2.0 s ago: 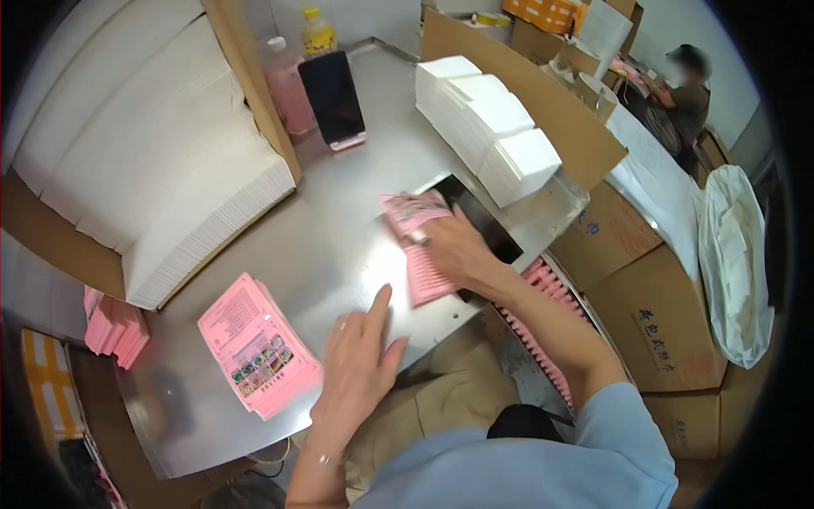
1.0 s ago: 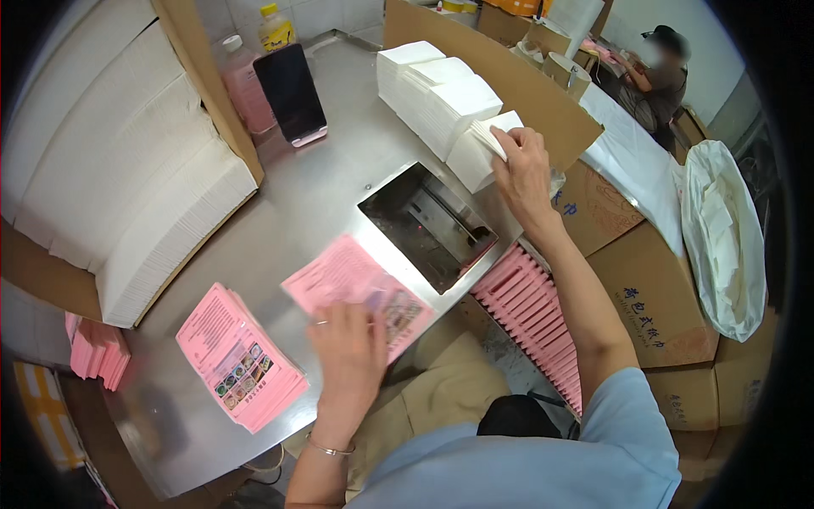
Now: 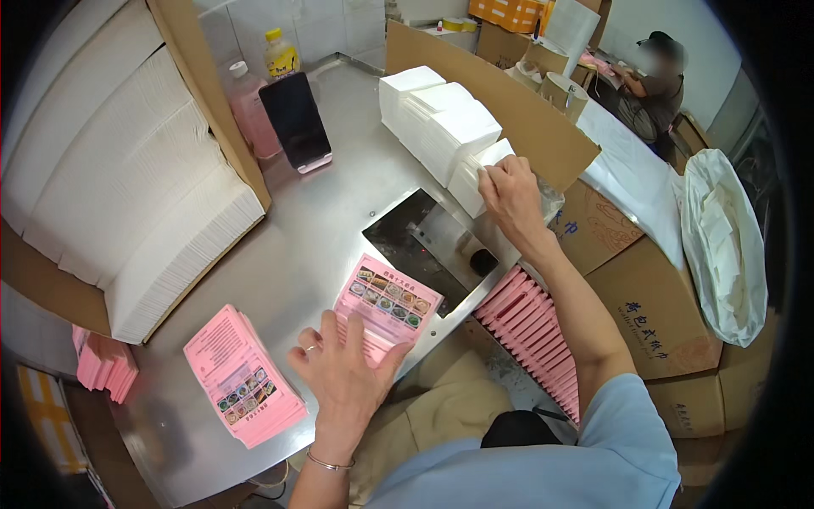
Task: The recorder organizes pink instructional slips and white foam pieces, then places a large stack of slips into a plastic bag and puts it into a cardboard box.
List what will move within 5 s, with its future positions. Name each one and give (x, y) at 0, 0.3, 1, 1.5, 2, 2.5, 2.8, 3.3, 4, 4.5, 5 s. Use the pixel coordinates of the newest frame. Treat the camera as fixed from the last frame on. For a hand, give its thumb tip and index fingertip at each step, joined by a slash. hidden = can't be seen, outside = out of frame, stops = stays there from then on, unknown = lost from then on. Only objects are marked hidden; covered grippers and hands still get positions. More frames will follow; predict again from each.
pink printed sleeve: (382, 312) (395, 321) (378, 306) (415, 264) (454, 247) hidden hidden hidden hidden hidden hidden
pink printed sleeve: (242, 375) (242, 375) (242, 375) (242, 375) (270, 343) (382, 316) (368, 310) (363, 323) (373, 275) (454, 248) (454, 248)
pink printed sleeve: hidden hidden hidden hidden hidden (245, 377) (245, 377) (245, 377) (245, 377) (237, 370) (390, 302)
folded white tissue bundle: (492, 158) (385, 326) (382, 352) hidden hidden hidden hidden hidden hidden hidden hidden
folded white tissue bundle: hidden hidden hidden (497, 165) (490, 161) (494, 161) (384, 313) (366, 342) hidden hidden hidden
folded white tissue bundle: hidden hidden hidden hidden hidden hidden hidden hidden (487, 179) (489, 171) (388, 360)
left hand: (390, 348)/(354, 321) (388, 362)/(363, 316) (377, 350)/(348, 304) (372, 384)/(375, 356) (286, 373)/(280, 356) (385, 349)/(376, 337) (402, 356)/(367, 305) (381, 337)/(351, 309) (401, 351)/(373, 291) (239, 395)/(233, 381) (402, 368)/(375, 318)
right hand: (482, 184)/(483, 173) (407, 344)/(385, 314) (402, 376)/(378, 371) (433, 266)/(438, 267) (477, 183)/(480, 177) (499, 179)/(493, 159) (392, 341)/(383, 322) (472, 192)/(479, 185) (375, 287)/(363, 260) (472, 193)/(481, 184) (415, 389)/(388, 379)

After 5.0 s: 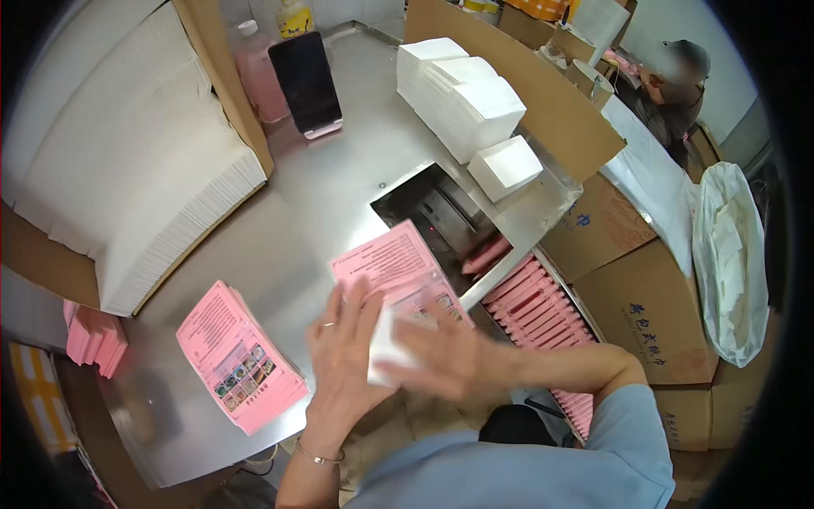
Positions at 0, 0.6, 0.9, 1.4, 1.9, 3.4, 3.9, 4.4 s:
pink printed sleeve: (398, 282) (378, 288) (405, 291) (420, 239) (467, 225) hidden hidden hidden
pink printed sleeve: (239, 356) (239, 356) (239, 356) (239, 356) (221, 343) (405, 300) stops
folded white tissue bundle: hidden hidden hidden (511, 167) (510, 159) (422, 306) (421, 308) (428, 308)
left hand: (406, 353)/(382, 299) (400, 313)/(372, 282) (407, 330)/(392, 295) (371, 355)/(369, 301) (235, 376)/(226, 361) (409, 332)/(394, 300) (410, 329)/(388, 301) (406, 335)/(393, 303)
right hand: (419, 377)/(392, 365) (495, 178)/(505, 173) (515, 180)/(513, 157) (423, 237)/(412, 221) (495, 184)/(502, 174) (499, 181)/(503, 178) (508, 179)/(509, 173) (511, 186)/(505, 161)

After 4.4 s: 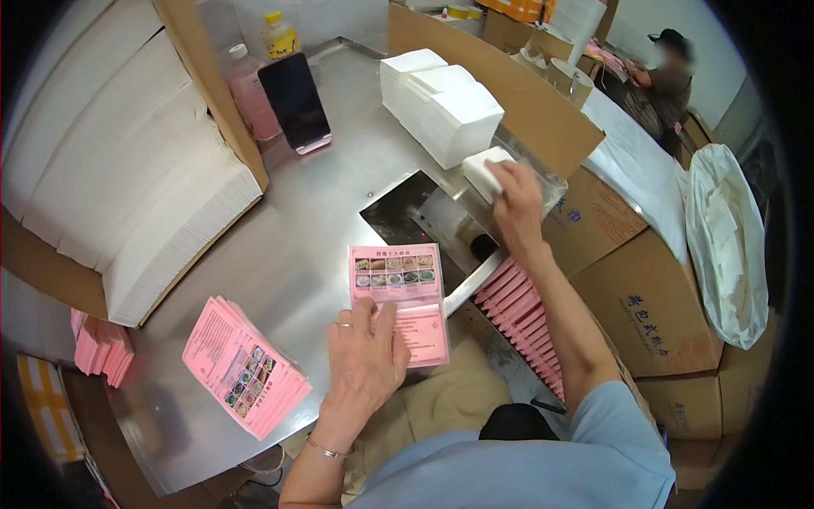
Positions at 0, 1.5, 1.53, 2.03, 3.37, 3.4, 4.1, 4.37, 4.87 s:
pink printed sleeve: (398, 305) (446, 230) (446, 230) hidden hidden hidden hidden hidden hidden
pink printed sleeve: (244, 368) (244, 368) (239, 362) (356, 306) (367, 293) (368, 298) (378, 290) (407, 289) (400, 244)
thin white folded tissue: hidden hidden hidden hidden (514, 138) (524, 118) hidden hidden hidden
left hand: (399, 336)/(384, 305) (245, 389)/(226, 368) (242, 389)/(226, 370) (371, 335)/(362, 323) (389, 324)/(355, 296) (389, 327)/(354, 299) (404, 315)/(372, 291) (405, 322)/(389, 293) (389, 312)/(359, 260)
right hand: (494, 188)/(486, 164) (470, 197)/(478, 195) (477, 194)/(485, 191) (483, 188)/(490, 189) (518, 159)/(519, 158) (533, 138)/(530, 134) (457, 116)/(463, 123) (478, 153)/(467, 128) (416, 200)/(392, 188)

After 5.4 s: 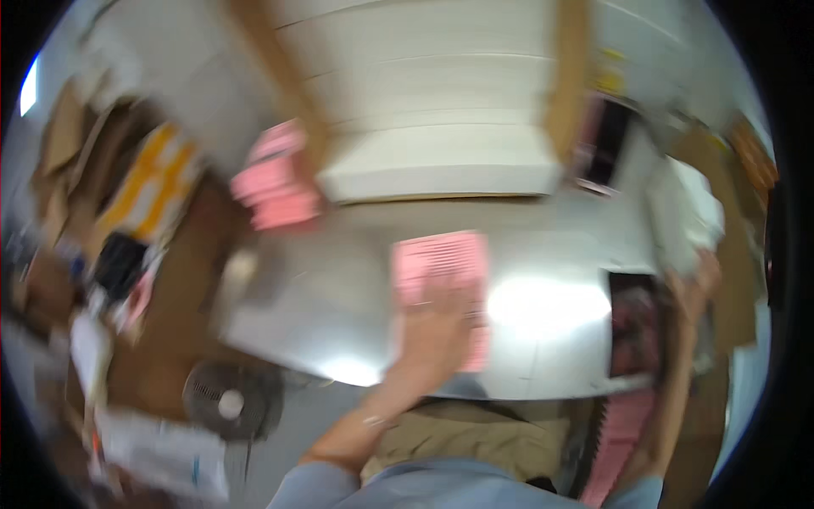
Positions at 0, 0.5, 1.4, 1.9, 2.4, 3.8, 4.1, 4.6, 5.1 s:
pink printed sleeve: (440, 295) (491, 295) (569, 321) (574, 314) (544, 337) (593, 320) (574, 345) (595, 325) (633, 333)
pink printed sleeve: hidden hidden (439, 303) (439, 303) (439, 303) (439, 303) (439, 303) (439, 303) (421, 291)
folded white tissue bundle: hidden hidden (695, 283) (695, 283) (702, 293) (598, 319) (587, 343) hidden hidden
left hand: (462, 320)/(464, 276) (479, 334)/(489, 327) (543, 374)/(562, 312) (541, 361)/(560, 303) (541, 349)/(536, 302) (558, 358)/(571, 322) (545, 363)/(554, 325) (538, 379)/(566, 341) (417, 318)/(419, 310)
right hand: (669, 264)/(694, 240) (683, 288)/(687, 288) (555, 347)/(555, 323) (554, 329)/(557, 311) (662, 286)/(674, 281) (599, 339)/(598, 309) (586, 367)/(580, 340) (593, 320)/(595, 310) (676, 296)/(683, 293)

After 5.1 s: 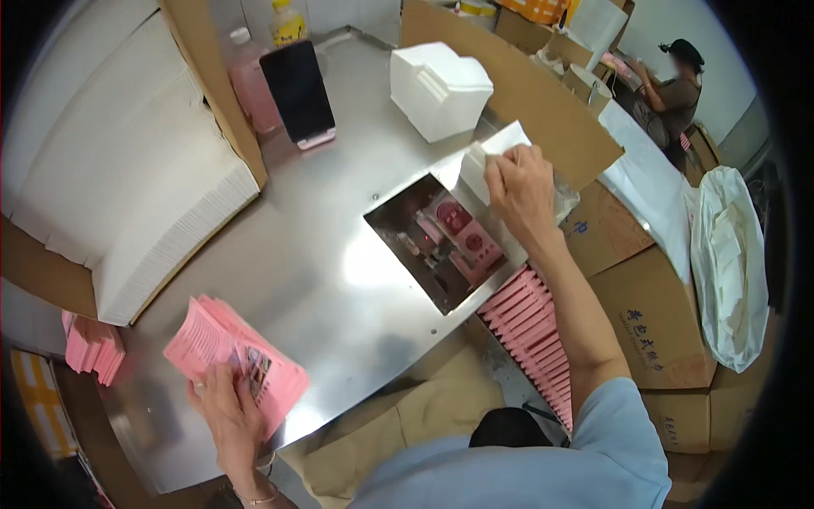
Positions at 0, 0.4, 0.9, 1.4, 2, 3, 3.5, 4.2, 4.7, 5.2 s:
pink printed sleeve: (223, 356) (387, 321) (361, 312) (386, 317) (419, 247) hidden hidden hidden hidden hidden
pink printed sleeve: hidden (235, 369) (235, 369) (235, 369) (235, 369) (348, 311) (379, 287) (371, 305) (399, 317) (405, 262)
folded white tissue bundle: (502, 144) (405, 257) (354, 314) hidden hidden hidden hidden hidden hidden hidden
folded white tissue bundle: hidden hidden hidden hidden (504, 159) (503, 151) (397, 306) hidden hidden hidden
folded white tissue bundle: hidden hidden hidden hidden hidden hidden hidden (492, 146) (480, 179) (397, 243)
left hand: (236, 383)/(231, 375) (395, 361)/(379, 318) (386, 347)/(360, 308) (386, 346)/(372, 316) (362, 365)/(352, 314) (366, 339)/(354, 334) (400, 346)/(359, 296) (403, 324)/(360, 288) (397, 349)/(379, 312) (374, 357)/(362, 306)
right hand: (487, 170)/(494, 161) (431, 301)/(419, 272) (463, 225)/(468, 201) (502, 180)/(499, 160) (419, 250)/(420, 244) (495, 172)/(496, 167) (412, 336)/(396, 314) (492, 170)/(497, 173) (483, 211)/(475, 191) (400, 261)/(394, 248)

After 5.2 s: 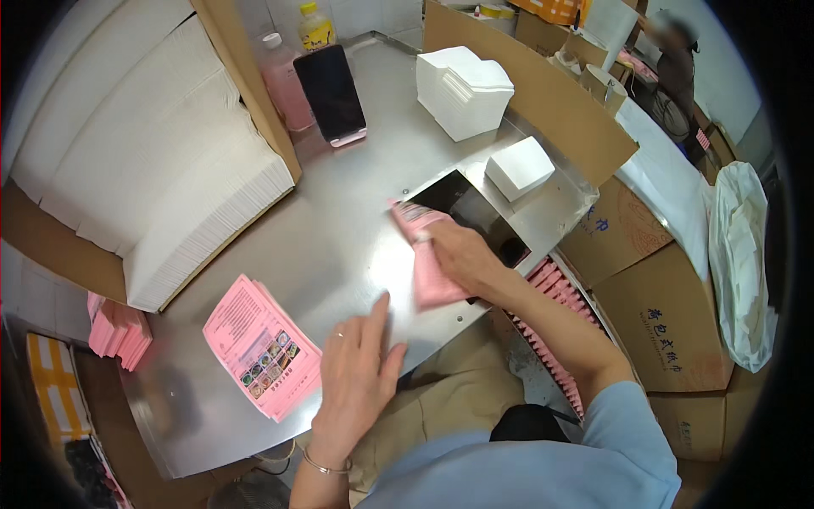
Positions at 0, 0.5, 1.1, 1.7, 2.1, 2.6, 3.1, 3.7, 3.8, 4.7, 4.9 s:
pink printed sleeve: (430, 255) (409, 258) (480, 233) hidden hidden hidden hidden hidden hidden hidden hidden
pink printed sleeve: (262, 347) (262, 347) (249, 345) (406, 304) (397, 278) (408, 293) (422, 298) (476, 233) (476, 233) hidden hidden
pink printed sleeve: hidden hidden hidden (261, 350) (261, 350) (261, 350) (261, 350) (261, 350) (261, 350) (407, 293) (407, 294)
folded white tissue bundle: (422, 237) (403, 253) hidden hidden hidden hidden hidden hidden hidden hidden hidden
folded white tissue bundle: hidden hidden hidden hidden (521, 161) (518, 159) (421, 311) hidden hidden hidden hidden
left hand: (399, 344)/(389, 293) (408, 345)/(409, 323) (263, 370)/(259, 362) (406, 332)/(400, 316) (431, 334)/(396, 274) (431, 319)/(398, 286) (410, 341)/(396, 285) (306, 493)/(286, 456) (274, 496)/(247, 458) (419, 326)/(413, 314) (419, 329)/(412, 318)
right hand: (425, 254)/(420, 242) (411, 261)/(412, 254) (501, 175)/(508, 172) (515, 178)/(507, 156) (410, 300)/(407, 287) (505, 180)/(510, 179) (423, 344)/(403, 320) (493, 197)/(486, 177) (506, 184)/(503, 166) (517, 176)/(517, 164) (516, 174)/(518, 171)

